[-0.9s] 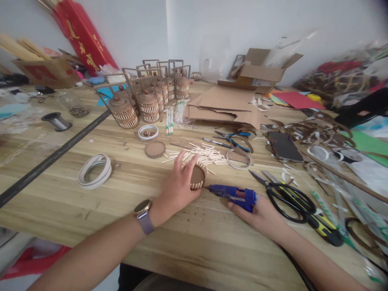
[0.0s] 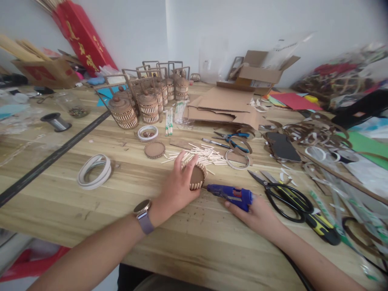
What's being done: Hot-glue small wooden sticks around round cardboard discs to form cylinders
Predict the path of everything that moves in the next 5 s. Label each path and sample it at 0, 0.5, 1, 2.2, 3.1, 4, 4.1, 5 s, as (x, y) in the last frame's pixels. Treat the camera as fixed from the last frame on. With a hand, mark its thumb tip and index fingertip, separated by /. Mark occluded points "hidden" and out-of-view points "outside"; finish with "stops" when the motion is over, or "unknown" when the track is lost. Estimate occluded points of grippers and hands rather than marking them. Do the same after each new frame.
blue hot glue gun: (235, 196) (235, 196) (237, 192) (233, 212) (233, 212) (233, 212) (233, 212) (246, 184)
small wooden stick: hidden hidden hidden (209, 163) (204, 183) hidden hidden hidden
right hand: (225, 201)/(220, 197) (224, 201)/(220, 197) (225, 197)/(222, 192) (215, 172)/(209, 169) (206, 181)/(204, 184) (203, 179)/(201, 182) (203, 180)/(199, 177) (247, 205)/(241, 196)

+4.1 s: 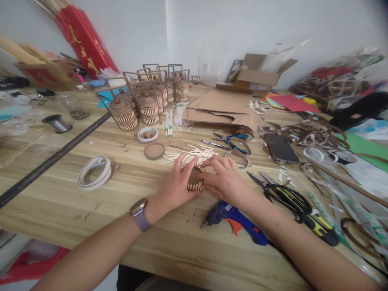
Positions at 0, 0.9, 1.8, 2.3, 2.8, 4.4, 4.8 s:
blue hot glue gun: (232, 213) (244, 184) (232, 193) (231, 193) (231, 192) hidden (227, 214)
right hand: (202, 181)/(198, 178) (245, 206)/(240, 197) (223, 198)/(219, 196) (223, 197)/(216, 189) (223, 197)/(217, 191) unknown

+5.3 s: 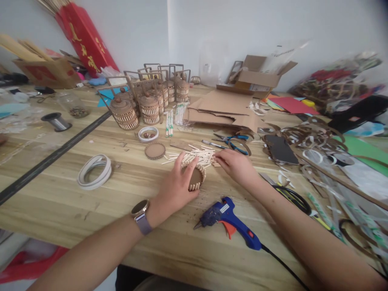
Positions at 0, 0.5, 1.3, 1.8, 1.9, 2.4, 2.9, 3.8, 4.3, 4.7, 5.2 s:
blue hot glue gun: (227, 214) (227, 214) (227, 214) (227, 214) (227, 214) (227, 214) (227, 214) (242, 180) (240, 186) (234, 191) (231, 192)
small wooden stick: (214, 158) (203, 187) hidden hidden hidden hidden hidden hidden hidden hidden hidden
right hand: (215, 159)/(213, 161) (205, 184)/(204, 187) (203, 182)/(201, 183) (203, 181)/(201, 183) (203, 180)/(201, 183) (202, 183)/(200, 180) (220, 166)/(220, 169) (244, 203)/(236, 191) (230, 194)/(232, 199) (224, 199)/(228, 204) (224, 198)/(220, 198)

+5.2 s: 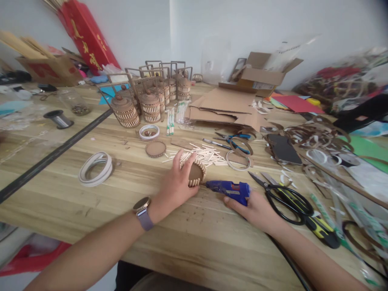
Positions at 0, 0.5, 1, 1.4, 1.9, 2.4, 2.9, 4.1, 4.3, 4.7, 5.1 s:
blue hot glue gun: (232, 191) (231, 191) (231, 190) (240, 196) (231, 209) stops
small wooden stick: hidden hidden hidden hidden hidden (212, 162) (204, 183) hidden hidden hidden hidden
right hand: (224, 197)/(220, 197) (223, 196)/(218, 193) (222, 197)/(217, 192) (233, 194)/(232, 214) (229, 175)/(231, 181) (217, 161)/(215, 163) (206, 180)/(205, 183) (202, 178)/(203, 181) (201, 179)/(203, 181) (220, 185)/(224, 189) (240, 223)/(245, 219)

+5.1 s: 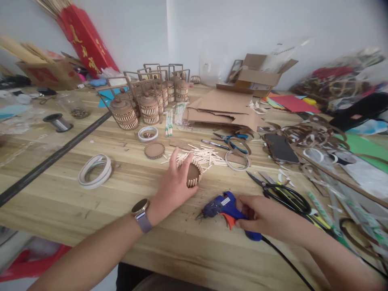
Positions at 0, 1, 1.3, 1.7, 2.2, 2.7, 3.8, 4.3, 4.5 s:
blue hot glue gun: (229, 209) (232, 190) (229, 190) (228, 190) (228, 190) (229, 191) (232, 208) stops
small wooden stick: hidden hidden hidden hidden hidden hidden (208, 158) (205, 170) (202, 183)
right hand: (239, 222)/(243, 218) (221, 197)/(218, 194) (219, 197)/(214, 190) (218, 196)/(213, 189) (218, 196)/(213, 192) (219, 196)/(217, 190) (212, 161)/(209, 164) (210, 170)/(203, 169) (204, 177)/(202, 181)

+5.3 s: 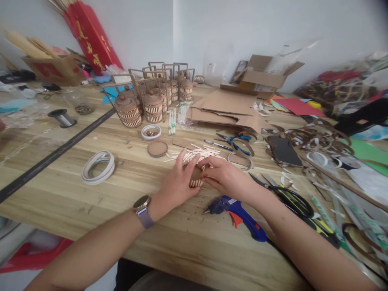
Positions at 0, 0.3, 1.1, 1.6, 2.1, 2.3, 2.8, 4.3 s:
right hand: (202, 178)/(201, 183) (200, 178)/(200, 182) (201, 180)/(201, 179) (201, 179)/(202, 179) (202, 179)/(203, 180) (202, 178)/(203, 180) (208, 178)/(202, 172) (234, 179)/(241, 193)

